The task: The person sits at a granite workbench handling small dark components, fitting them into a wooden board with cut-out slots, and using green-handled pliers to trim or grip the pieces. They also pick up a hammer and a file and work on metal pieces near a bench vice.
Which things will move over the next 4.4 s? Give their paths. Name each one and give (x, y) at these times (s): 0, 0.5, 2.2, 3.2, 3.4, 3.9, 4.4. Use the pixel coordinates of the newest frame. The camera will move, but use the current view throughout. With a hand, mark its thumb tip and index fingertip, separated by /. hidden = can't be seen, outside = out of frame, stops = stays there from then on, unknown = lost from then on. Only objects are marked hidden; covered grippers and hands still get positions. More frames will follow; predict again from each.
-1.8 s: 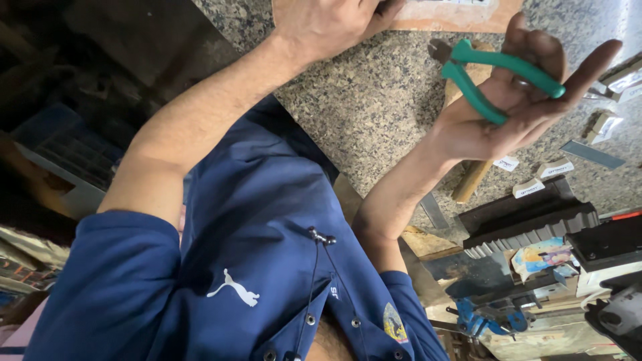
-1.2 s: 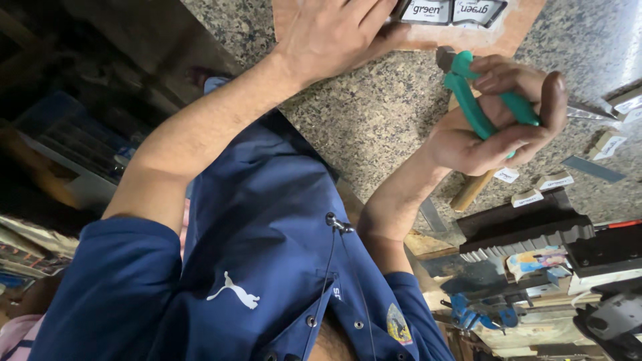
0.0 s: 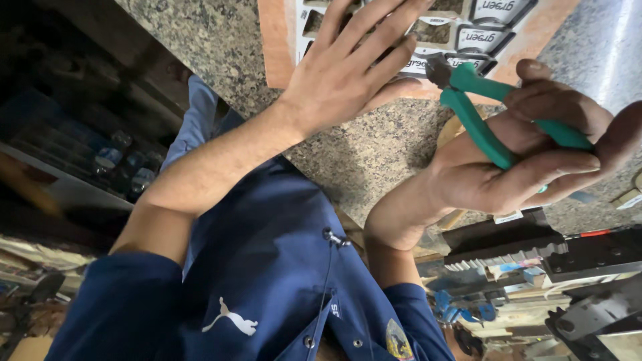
green-handled cutting pliers: (494, 108) (492, 100) hidden (483, 95) (476, 89) (470, 108) (457, 124)
left hand: (397, 91)/(395, 42) (402, 85)/(397, 39) (409, 82)/(407, 34) (407, 79)/(411, 38) (406, 78)/(411, 39) (403, 79)/(412, 41) (404, 79)/(421, 43)
right hand: (585, 176)/outside (593, 164)/outside unknown

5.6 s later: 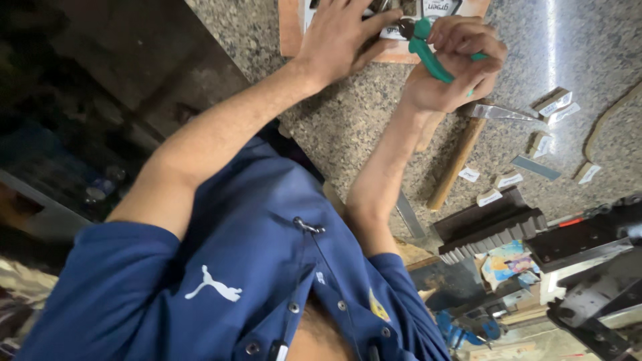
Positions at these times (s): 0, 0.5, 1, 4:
green-handled cutting pliers: (435, 48) (497, 72) (446, 89) (497, 77)
left hand: (388, 42)/(397, 9) (384, 46)/(386, 8) (377, 48)/(380, 21) (360, 44)/(362, 13)
right hand: (496, 70)/(470, 46) (553, 107)/(618, 64) (501, 107)/(526, 61) (461, 111)/(478, 102)

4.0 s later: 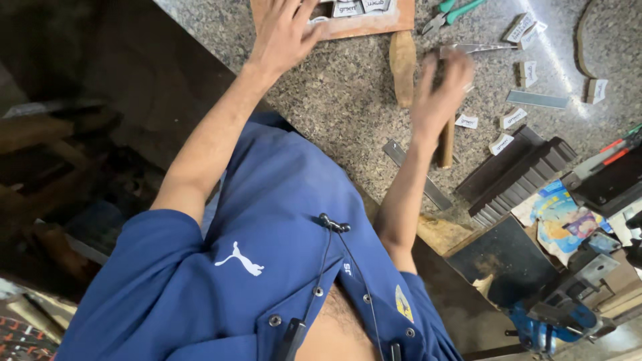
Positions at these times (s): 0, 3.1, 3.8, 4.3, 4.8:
small die piece with white 'green' label: (528, 73) hidden hidden (480, 121) (458, 95)
left hand: (325, 24)/outside (441, 113)/(451, 102) unknown
right hand: (432, 54)/(446, 44) (483, 185)/(512, 182) (491, 190)/(504, 183) stops

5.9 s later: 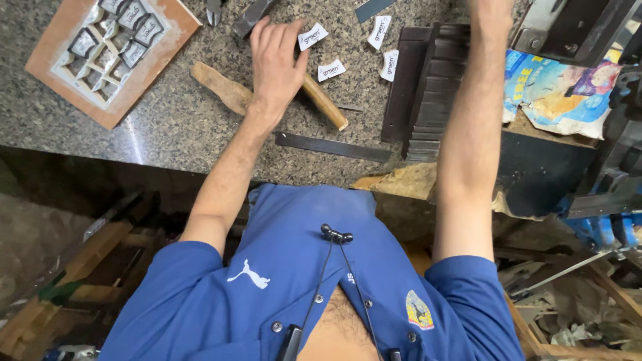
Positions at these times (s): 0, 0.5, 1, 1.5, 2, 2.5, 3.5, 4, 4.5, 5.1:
small die piece with white 'green' label: (312, 36) (320, 39) (308, 37) (295, 32) (289, 28) (292, 29) (301, 30) (300, 32) (300, 38) (297, 39)
small die piece with white 'green' label: (331, 70) (331, 70) (331, 70) (330, 68) (328, 61) (328, 61) (328, 61) (328, 61) (328, 61) (332, 22)
left hand: (306, 51)/(300, 20) (312, 54)/(308, 24) (301, 49)/(292, 22) (289, 47)/(280, 19) (286, 43)/(273, 14) (289, 44)/(276, 16) (298, 45)/(289, 25) (296, 46)/(288, 26) (297, 52)/(285, 26) (293, 53)/(281, 27)

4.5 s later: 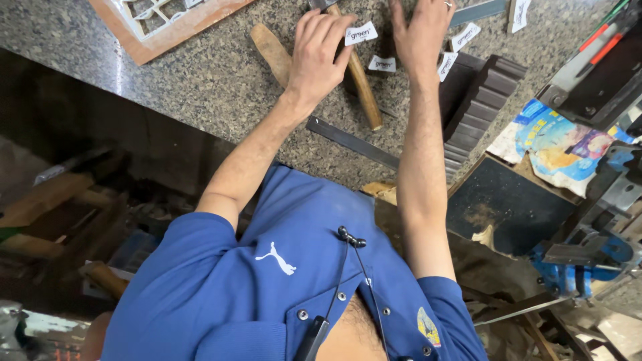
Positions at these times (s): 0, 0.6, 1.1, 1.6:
small die piece with white 'green' label: (360, 34) (360, 34) (381, 66) (447, 163)
small die piece with white 'green' label: (382, 64) (398, 28) hidden hidden
left hand: (351, 47)/(352, 18) (349, 46)/(350, 18) (369, 74)/(377, 40) (431, 158)/(469, 149)
right hand: (394, 3)/outside (392, 38)/(417, 15) (432, 131)/(459, 120) (438, 172)/(465, 164)

